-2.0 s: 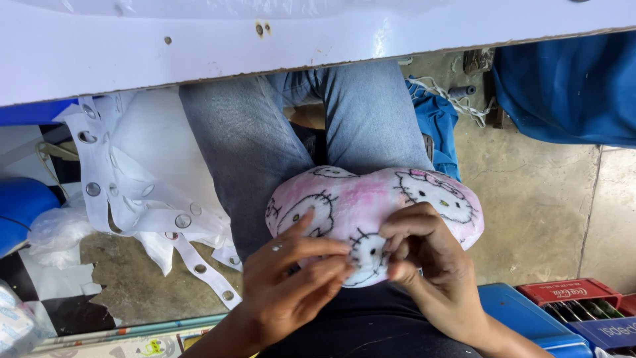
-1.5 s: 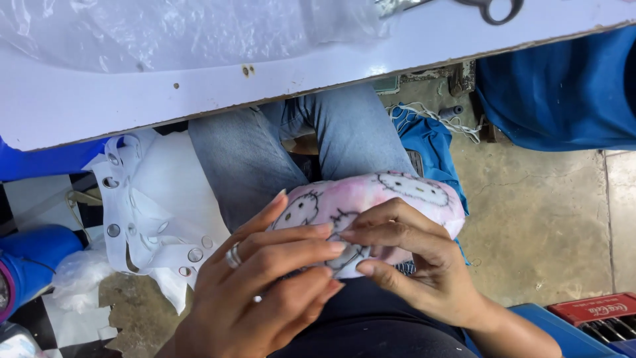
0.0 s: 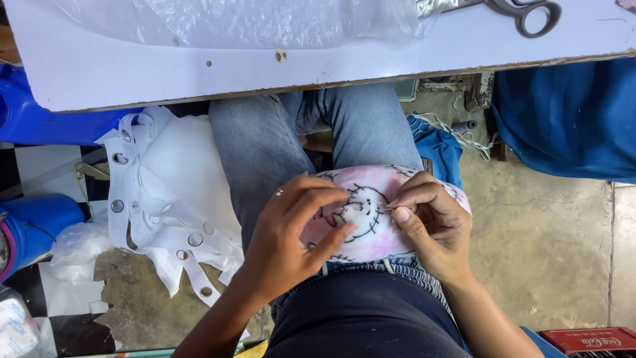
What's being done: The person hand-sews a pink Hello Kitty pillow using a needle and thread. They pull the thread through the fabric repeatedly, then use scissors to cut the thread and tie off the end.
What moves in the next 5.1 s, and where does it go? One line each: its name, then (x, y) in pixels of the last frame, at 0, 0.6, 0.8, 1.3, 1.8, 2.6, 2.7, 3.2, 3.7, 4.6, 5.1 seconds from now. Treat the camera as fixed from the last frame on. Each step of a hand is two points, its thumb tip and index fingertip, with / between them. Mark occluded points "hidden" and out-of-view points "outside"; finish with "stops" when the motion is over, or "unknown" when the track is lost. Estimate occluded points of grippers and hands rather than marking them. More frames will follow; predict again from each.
pink Hello Kitty pillow: (376, 212) (382, 207) (381, 207) (382, 206) (382, 204) (373, 199) (371, 198) (365, 197) (364, 189) (370, 200) (374, 200)
sewing needle with white thread: (385, 207) (376, 211) (379, 209) (375, 208) (370, 207) (371, 211) (371, 210) (368, 207) hidden hidden (382, 207)
left hand: (350, 217)/(347, 199) (346, 197)/(343, 196) (346, 197)/(344, 196) (342, 198)/(342, 196) (345, 198)/(344, 195) (350, 197)/(348, 193) (350, 196)/(349, 191) (353, 200)/(350, 196) (361, 204)/(360, 200) (354, 207)/(348, 192) (342, 213)/(349, 203)
right hand: (399, 205)/(393, 204) (390, 210)/(390, 208) (393, 212)/(396, 206) (390, 211)/(393, 206) (386, 207)/(384, 203) (385, 206)/(382, 205) (385, 206)/(382, 205) (380, 203)/(377, 202) (363, 206)/(364, 202) (426, 197)/(420, 200) (395, 212)/(389, 207)

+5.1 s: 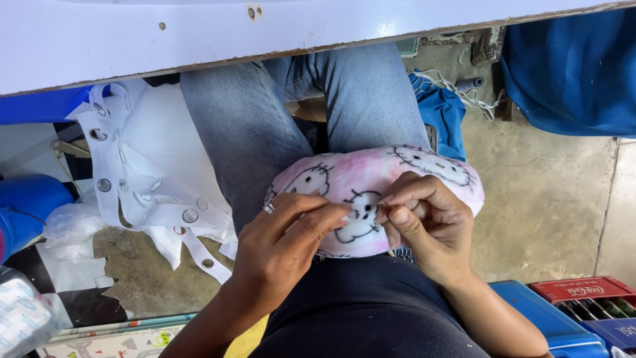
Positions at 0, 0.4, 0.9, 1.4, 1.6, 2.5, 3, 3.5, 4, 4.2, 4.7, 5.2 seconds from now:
pink Hello Kitty pillow: (374, 199) (372, 198) (370, 197) (372, 200) (375, 202) (367, 214) (348, 214) (360, 202) (366, 206) (366, 198) (360, 196) (365, 192)
sewing needle with white thread: (383, 204) (355, 226) (348, 227) (377, 202) (381, 204) (405, 134) (424, 80) (452, 54) (472, 58) (473, 58) (420, 138) (382, 196)
left hand: (337, 214)/(345, 205) (336, 223)/(338, 217) (334, 223)/(337, 219) (329, 218)/(335, 203) (354, 241)/(349, 202) (345, 247)/(341, 228) (323, 167)/(320, 170) (355, 167)/(348, 141) (382, 184)/(362, 130) (373, 165)/(363, 143) (364, 165)/(365, 156) (360, 194)/(354, 192)
right hand: (398, 211)/(391, 203) (395, 230)/(397, 220) (385, 231)/(385, 224) (399, 209)/(395, 204) (403, 208)/(400, 206) (419, 204)/(414, 204) (412, 100)/(409, 104) (443, 69)/(433, 73) (461, 70)/(447, 77) (462, 76)/(440, 86) (434, 156)/(424, 150) (397, 199)/(393, 192)

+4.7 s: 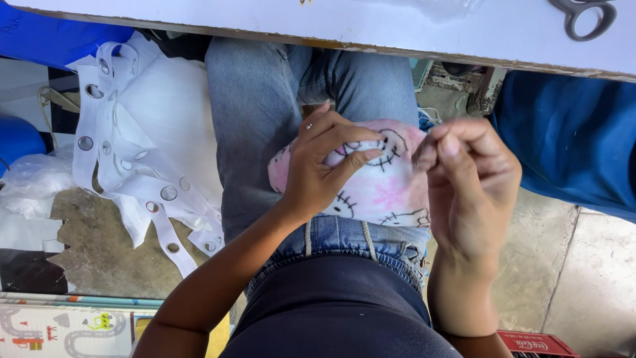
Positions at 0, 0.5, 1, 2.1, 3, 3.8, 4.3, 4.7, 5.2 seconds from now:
pink Hello Kitty pillow: (366, 177) (371, 174) (371, 163) stops
sewing needle with white thread: (434, 128) (387, 178) (379, 183) (379, 181) (382, 180) (381, 180) (383, 182) (381, 182) (378, 185)
left hand: (376, 149)/(378, 140) (366, 176)/(362, 171) (363, 167)/(363, 170) (368, 165)/(368, 169) (365, 166)/(367, 168) (363, 166)/(367, 169) (361, 167)/(367, 169) (364, 167)/(368, 169) (365, 170)/(369, 173)
right hand: (447, 142)/(438, 137) (401, 183)/(399, 176) (393, 193)/(388, 183) (408, 181)/(394, 178) (414, 183)/(401, 182) (412, 183)/(398, 180) (411, 183)/(397, 179) (407, 178)/(393, 175) (404, 178)/(387, 181)

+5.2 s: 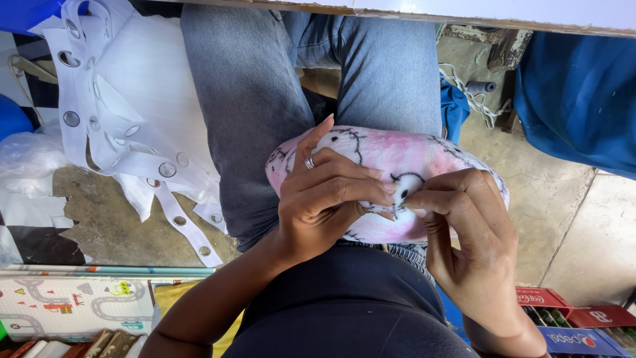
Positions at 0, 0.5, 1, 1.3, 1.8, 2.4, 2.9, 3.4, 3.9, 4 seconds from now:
pink Hello Kitty pillow: (392, 181) (391, 176) (379, 163) (381, 178) (376, 198) (374, 194) (393, 191) (401, 204) (409, 210) (411, 204)
sewing needle with white thread: (399, 208) (389, 205) (369, 201) (356, 198) hidden hidden hidden hidden hidden (483, 105)
left hand: (383, 191)/(388, 197) (384, 188)/(384, 194) (382, 185)/(373, 190) (383, 191)/(346, 184) (380, 192)/(376, 184) (391, 190)/(387, 181) (399, 193)/(396, 182) (423, 202)/(431, 192) (415, 203)/(417, 197) (407, 206)/(412, 201)
right hand: (431, 200)/(410, 204) (404, 211)/(403, 197) (364, 208)/(370, 187) (373, 196)/(373, 187) (399, 218)/(409, 236) (462, 237)/(444, 236) (497, 131)/(487, 105) (566, 156)/(524, 173) (555, 204)/(497, 201) outside

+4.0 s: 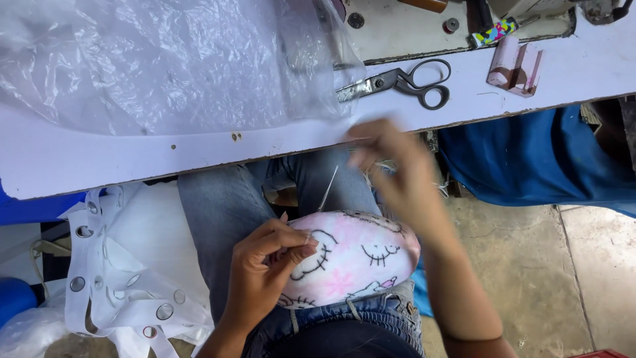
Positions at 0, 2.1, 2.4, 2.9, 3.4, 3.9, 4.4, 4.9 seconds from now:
pink Hello Kitty pillow: (340, 259) (347, 246) stops
sewing needle with white thread: (330, 185) (247, 220) (251, 220) (231, 214) (254, 202) (273, 193) (262, 215) (385, 66)
large metal scissors: (395, 79) (328, 322) (308, 303) (316, 288) (446, 93) (435, 79) stops
left hand: (313, 250)/(314, 245) (262, 219)/(272, 207) (269, 230)/(278, 223) (259, 232)/(274, 229) (289, 233)/(303, 227) (307, 205)/(310, 204) (287, 216)/(287, 209) (328, 229)/(315, 189)
right hand: (371, 149)/(364, 139) (368, 331)/outside (345, 307)/outside (342, 300)/(323, 342) (451, 136)/(471, 100) (398, 162)/(383, 137) (302, 219)/(300, 213) outside

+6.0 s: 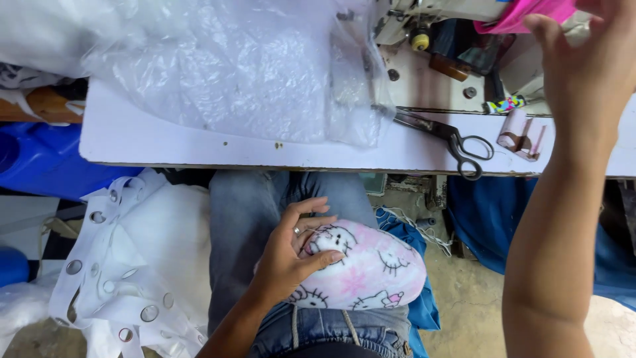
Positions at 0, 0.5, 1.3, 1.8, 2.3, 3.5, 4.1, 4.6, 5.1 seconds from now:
left hand: (340, 256)/(325, 203) (335, 247)/(302, 188) (323, 232)/(312, 217) (332, 216)/(330, 222) (333, 225)/(330, 231) (324, 235)/(327, 241) stops
right hand: (532, 16)/(566, 3) (310, 238)/(305, 238) (322, 201)/(321, 203) (334, 202)/(334, 204) (338, 220)/(339, 223) (334, 241)/(337, 233) (346, 246)/(338, 232) (338, 241)/(334, 229) (335, 249)/(337, 239)

